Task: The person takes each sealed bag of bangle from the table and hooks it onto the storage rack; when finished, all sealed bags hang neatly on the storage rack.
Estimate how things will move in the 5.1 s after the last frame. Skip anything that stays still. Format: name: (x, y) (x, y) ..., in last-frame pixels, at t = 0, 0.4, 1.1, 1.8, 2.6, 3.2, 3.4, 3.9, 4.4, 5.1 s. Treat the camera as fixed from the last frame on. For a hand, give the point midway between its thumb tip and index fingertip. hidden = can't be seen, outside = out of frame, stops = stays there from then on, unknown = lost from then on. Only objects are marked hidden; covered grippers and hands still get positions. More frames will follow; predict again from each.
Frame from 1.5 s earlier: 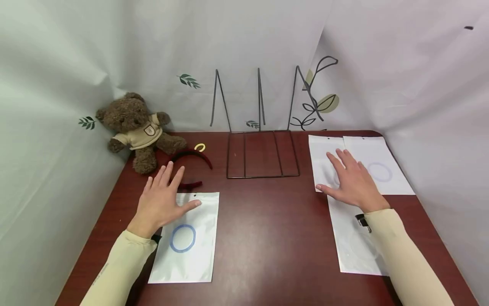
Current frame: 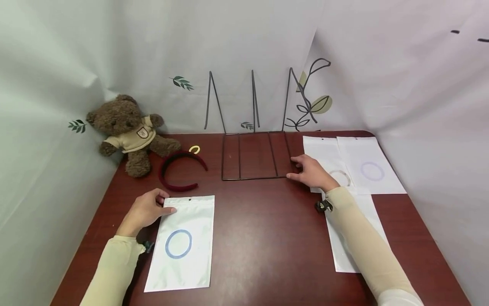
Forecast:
sealed bag with blue bangle: (183, 241) (183, 243) (184, 241) (193, 227) (204, 197) (213, 174) (214, 169) (212, 159) (211, 155) (214, 141)
left hand: (165, 206) (163, 208) (165, 205) (168, 192) (168, 169) (176, 151) (177, 146) (176, 136) (175, 131) (180, 118)

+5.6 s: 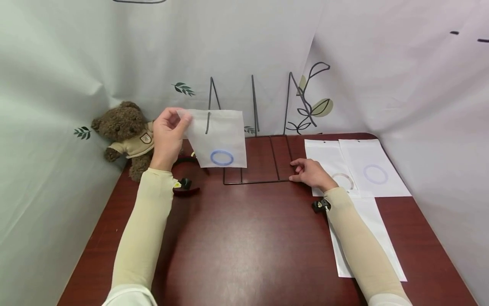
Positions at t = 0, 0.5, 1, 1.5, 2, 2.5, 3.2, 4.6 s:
sealed bag with blue bangle: (216, 138) (215, 126) (215, 119) stops
left hand: (183, 112) (183, 103) (184, 95) (184, 95) (181, 105) (194, 135) (233, 179) (241, 188)

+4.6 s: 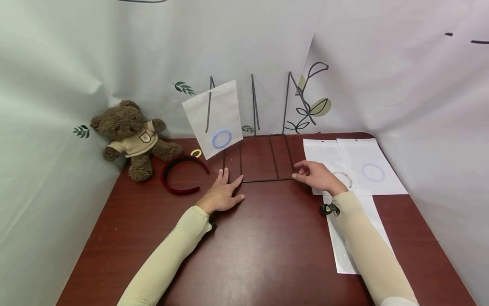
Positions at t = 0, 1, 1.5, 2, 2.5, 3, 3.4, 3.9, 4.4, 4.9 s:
sealed bag with white bangle: (349, 240) (349, 240) (349, 240) (349, 240) (349, 240) (360, 230) (358, 229) (353, 229) (344, 223) (332, 217)
right hand: (292, 172) (343, 188) (357, 196) (356, 198) (355, 200) (352, 197) (354, 199) (350, 197) (345, 190) (334, 184)

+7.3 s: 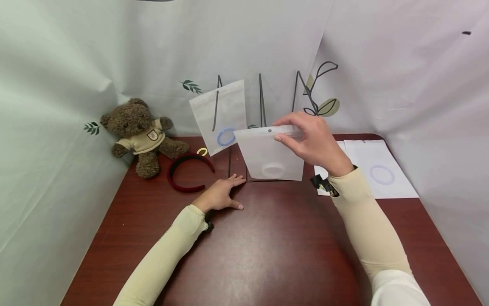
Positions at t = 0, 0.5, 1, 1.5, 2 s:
sealed bag with white bangle: (273, 154) (267, 152) (263, 141) (260, 127) (260, 119)
right hand: (273, 131) (268, 127) (266, 115) (265, 101) (264, 92)

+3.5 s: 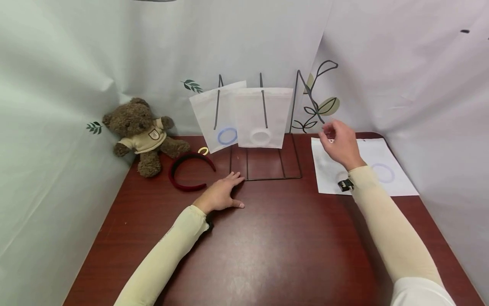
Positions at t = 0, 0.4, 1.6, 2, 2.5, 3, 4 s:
sealed bag with purple bangle: (380, 165) (380, 165) (377, 169) (376, 171) (376, 172) (370, 174) (356, 173)
right hand: (323, 130) (353, 139) (374, 152) (372, 151) (369, 149) (369, 147) (364, 141)

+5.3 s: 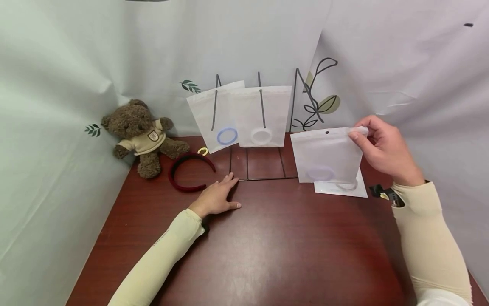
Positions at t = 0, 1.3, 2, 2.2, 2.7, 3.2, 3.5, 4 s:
sealed bag with purple bangle: (328, 156) (310, 134) (303, 120) (301, 118) stops
right hand: (353, 134) (335, 107) (327, 93) (326, 91) (327, 95) (339, 113) (346, 122) (344, 134)

